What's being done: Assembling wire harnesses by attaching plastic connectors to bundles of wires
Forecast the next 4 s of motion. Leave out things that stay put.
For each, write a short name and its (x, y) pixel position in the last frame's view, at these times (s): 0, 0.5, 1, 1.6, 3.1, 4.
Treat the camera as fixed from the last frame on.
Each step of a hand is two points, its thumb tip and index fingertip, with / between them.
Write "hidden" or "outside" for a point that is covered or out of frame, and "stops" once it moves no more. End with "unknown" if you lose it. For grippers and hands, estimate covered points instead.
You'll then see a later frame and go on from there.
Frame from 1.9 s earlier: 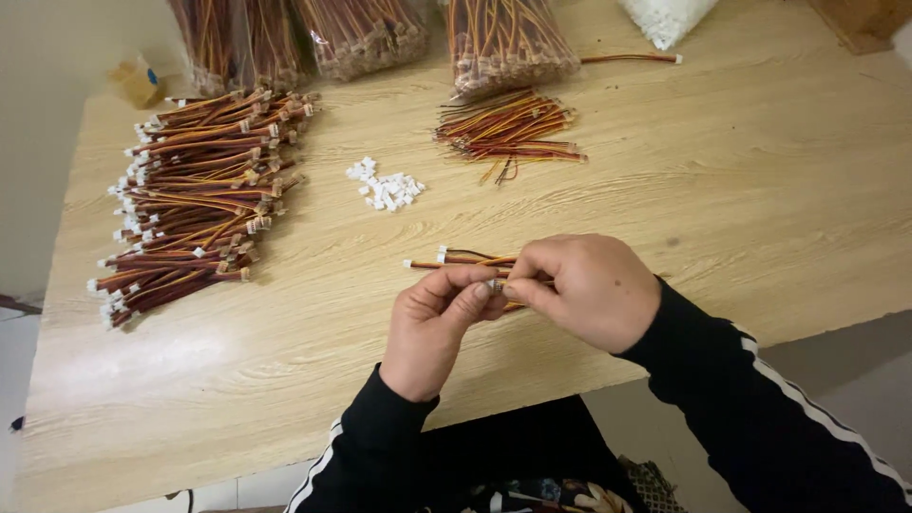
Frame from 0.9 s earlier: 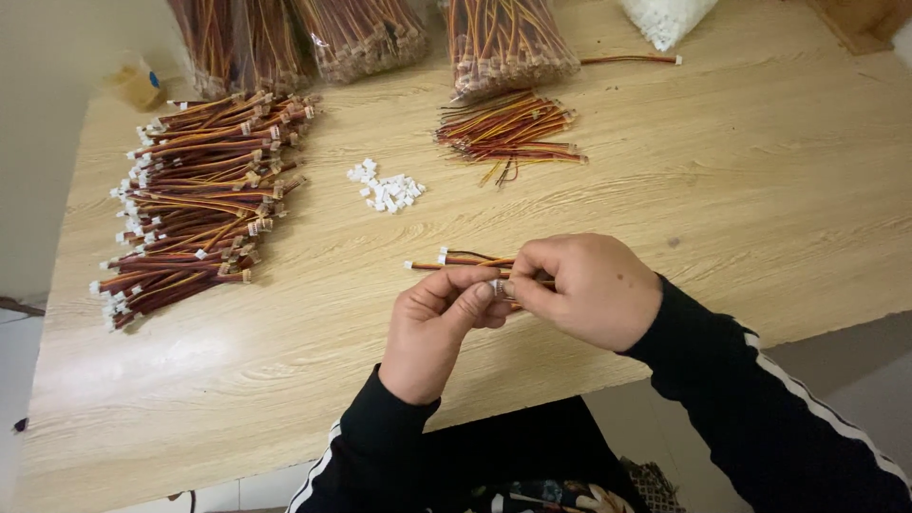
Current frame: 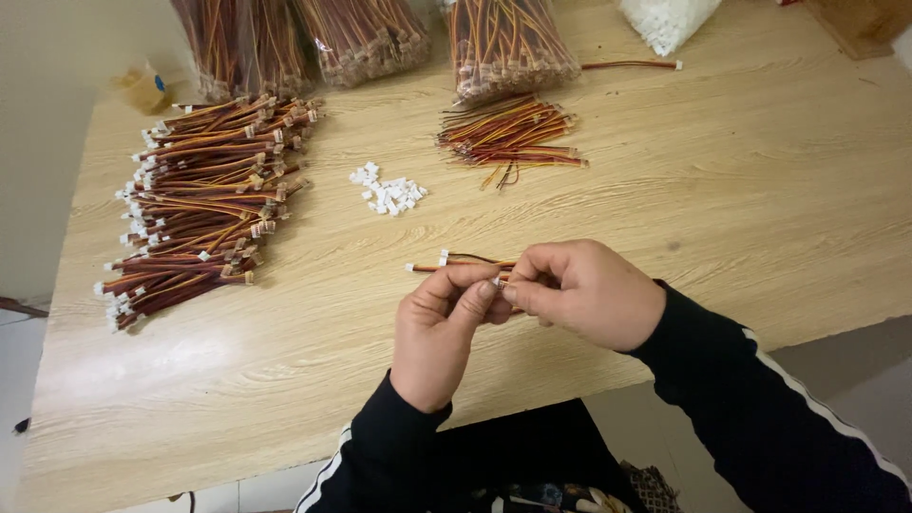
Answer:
red, yellow and black wire harness: (524, 281) (524, 285) (523, 282) (528, 286) (522, 282) (590, 250)
right hand: (513, 294)/(519, 303) (509, 294)/(517, 299) (512, 292)/(520, 300) (518, 288)/(524, 299) (509, 292)/(508, 275) (519, 282)/(516, 274)

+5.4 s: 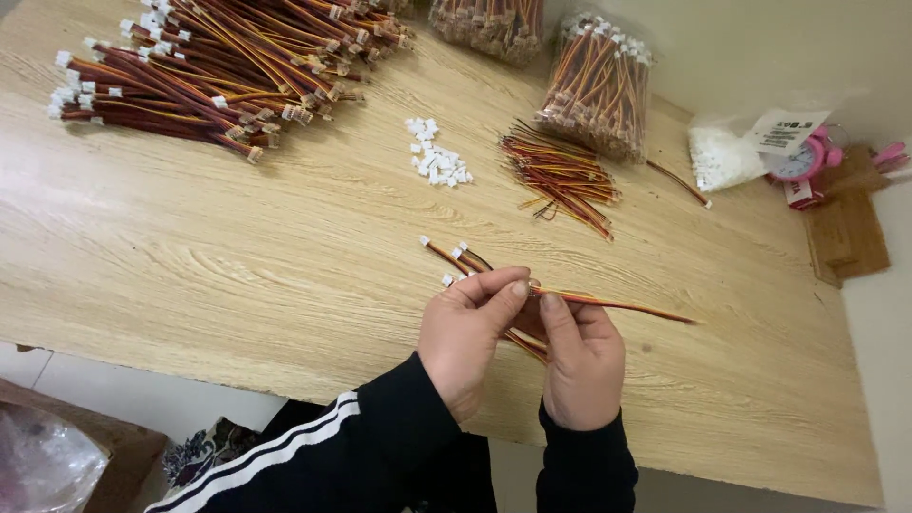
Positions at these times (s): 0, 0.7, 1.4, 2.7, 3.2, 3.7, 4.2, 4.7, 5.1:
red, yellow and black wire harness: (610, 302) (610, 302) (616, 304) (632, 312) (633, 314) (634, 318) (637, 336) (636, 327) (610, 320)
right hand: (549, 301)/(546, 284) (545, 304)/(548, 293) (539, 306)/(541, 294) (550, 306)/(548, 297) (545, 307)/(544, 295) (556, 306)/(551, 291) (553, 310)/(552, 304) (553, 309)/(548, 303) (543, 314)/(535, 303)

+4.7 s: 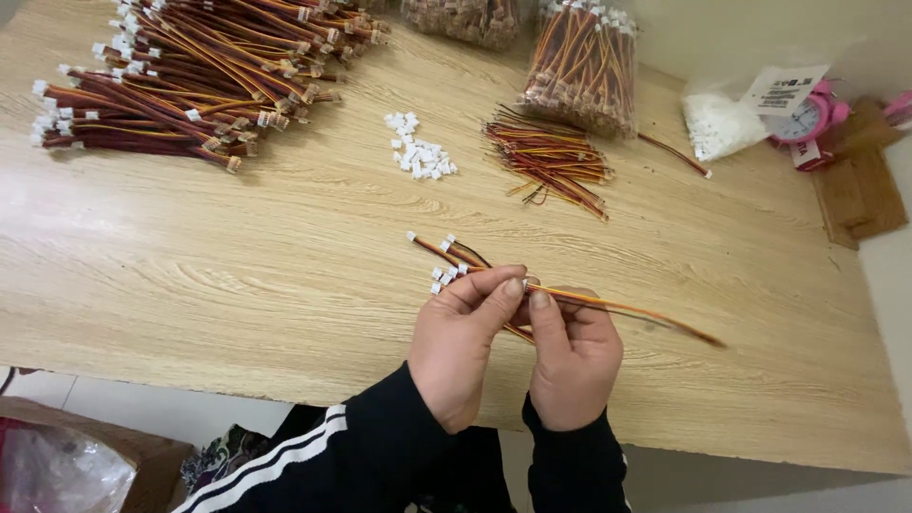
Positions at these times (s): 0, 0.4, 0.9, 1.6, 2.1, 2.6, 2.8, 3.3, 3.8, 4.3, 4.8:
red, yellow and black wire harness: (624, 309) (598, 304) (541, 321) (544, 321) (546, 318) (539, 290) (538, 283) (553, 278) (552, 274) (522, 268) (531, 284)
red, yellow and black wire bundle: hidden hidden hidden hidden hidden hidden (579, 186) (579, 186) (579, 186) (579, 186) (561, 189)
left hand: (516, 285)/(520, 271) (511, 275)/(516, 263) (522, 299)/(534, 295) (529, 299)/(528, 311) (519, 277)/(531, 291) (523, 252)/(522, 260) (517, 246)/(518, 260) (523, 238)/(520, 261) (519, 236)/(524, 252) (474, 210)/(475, 219) (466, 235)/(452, 199)
right hand: (539, 297)/(534, 292) (529, 303)/(522, 292) (531, 322)/(519, 316) (525, 322)/(520, 338) (529, 310)/(522, 318) (523, 280)/(516, 291) (526, 269)/(521, 284) (540, 266)/(531, 275) (539, 259)/(531, 272) (592, 239)/(596, 232) (591, 221)/(598, 227)

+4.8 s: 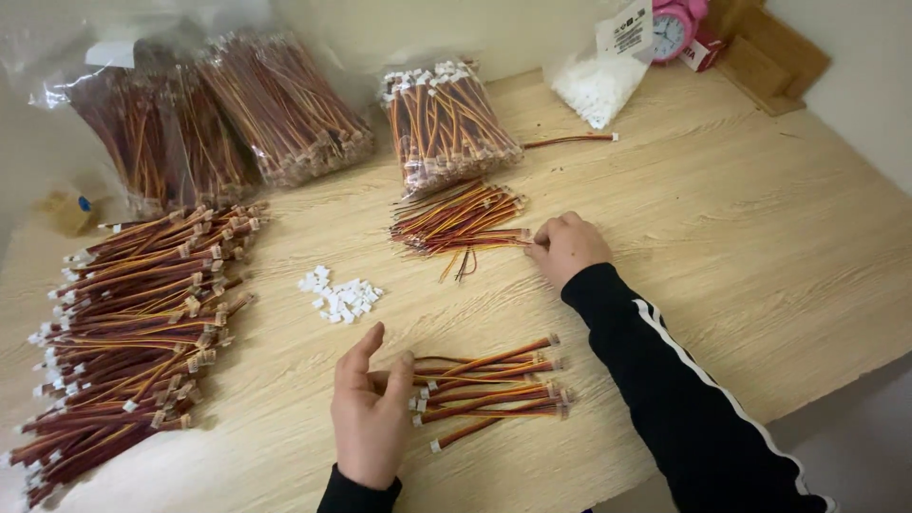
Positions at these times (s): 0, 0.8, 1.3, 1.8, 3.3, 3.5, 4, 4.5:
red, yellow and black wire bundle: (487, 234) (486, 222) (462, 305) (481, 344) (538, 352) (534, 359) (524, 349) (527, 361)
left hand: (407, 358)/(380, 329) (422, 385)/(414, 352) (456, 375)/(425, 319) (466, 369)/(478, 359) (446, 388)/(449, 390) (442, 384)/(447, 383) (402, 350)/(433, 344) (442, 373)/(446, 376)
right hand: (529, 248)/(540, 247) (536, 198)/(545, 204) (501, 282)/(497, 269) (482, 345)/(482, 348) (464, 377)/(472, 385) (463, 377)/(477, 380) (474, 355)/(478, 367) (472, 370)/(472, 380)

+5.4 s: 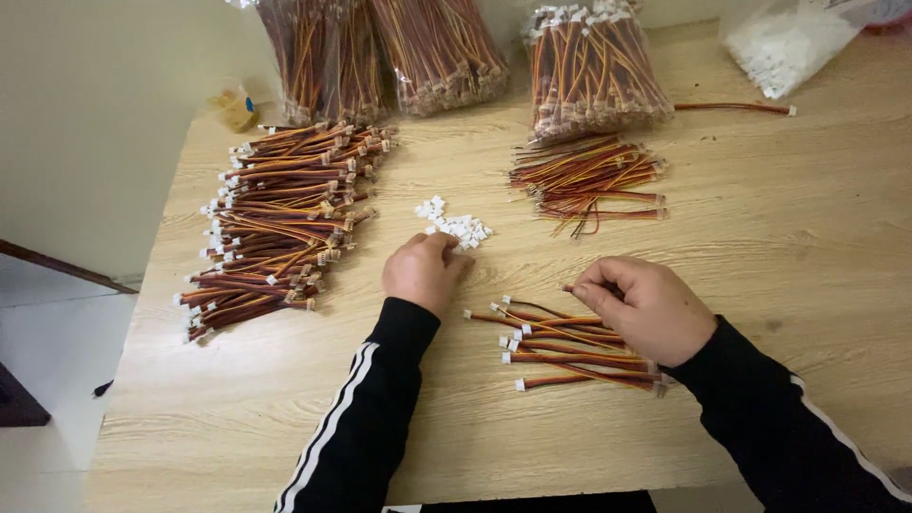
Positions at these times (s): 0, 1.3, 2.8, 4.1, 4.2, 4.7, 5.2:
red, yellow and black wire bundle: (627, 306) (641, 358) (683, 356) (686, 360) (684, 362) (687, 347) (685, 354)
small white plastic connector: (456, 248) (538, 325) (553, 335) (558, 335) stops
left hand: (462, 260)/(453, 246) (539, 336)/(540, 305) (543, 338)/(552, 316) (557, 342)/(560, 324) stops
right hand: (582, 291)/(582, 298) (578, 346)/(585, 355) (586, 344)/(591, 352) (589, 346)/(601, 353) (591, 346)/(603, 356) (595, 342)/(603, 348) (588, 345)/(594, 349)

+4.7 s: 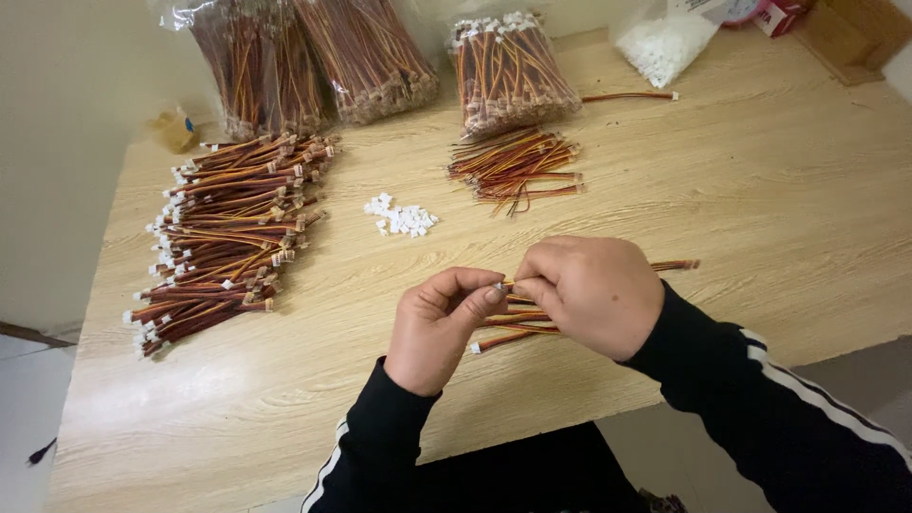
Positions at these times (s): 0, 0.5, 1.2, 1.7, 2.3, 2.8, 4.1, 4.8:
red, yellow and black wire bundle: (598, 275) (598, 281) (560, 289) (560, 283) (557, 281) (554, 281) (549, 275) (545, 279)
small white plastic connector: (499, 286) (500, 286) (500, 282) (501, 276) (495, 269) (494, 274) (492, 278) (483, 275)
left hand: (498, 291)/(500, 279) (499, 292)/(499, 278) (495, 286)/(496, 272) (495, 282)/(497, 268) (488, 273)/(491, 260) (488, 277)/(491, 265) (489, 280)/(490, 271) (475, 277)/(480, 267)
right hand: (525, 282)/(533, 287) (520, 286)/(526, 289) (519, 285)/(521, 294) (520, 283)/(522, 285) (521, 280)/(522, 293) (517, 283)/(519, 291) (503, 277)/(504, 280) (497, 274)/(498, 278)

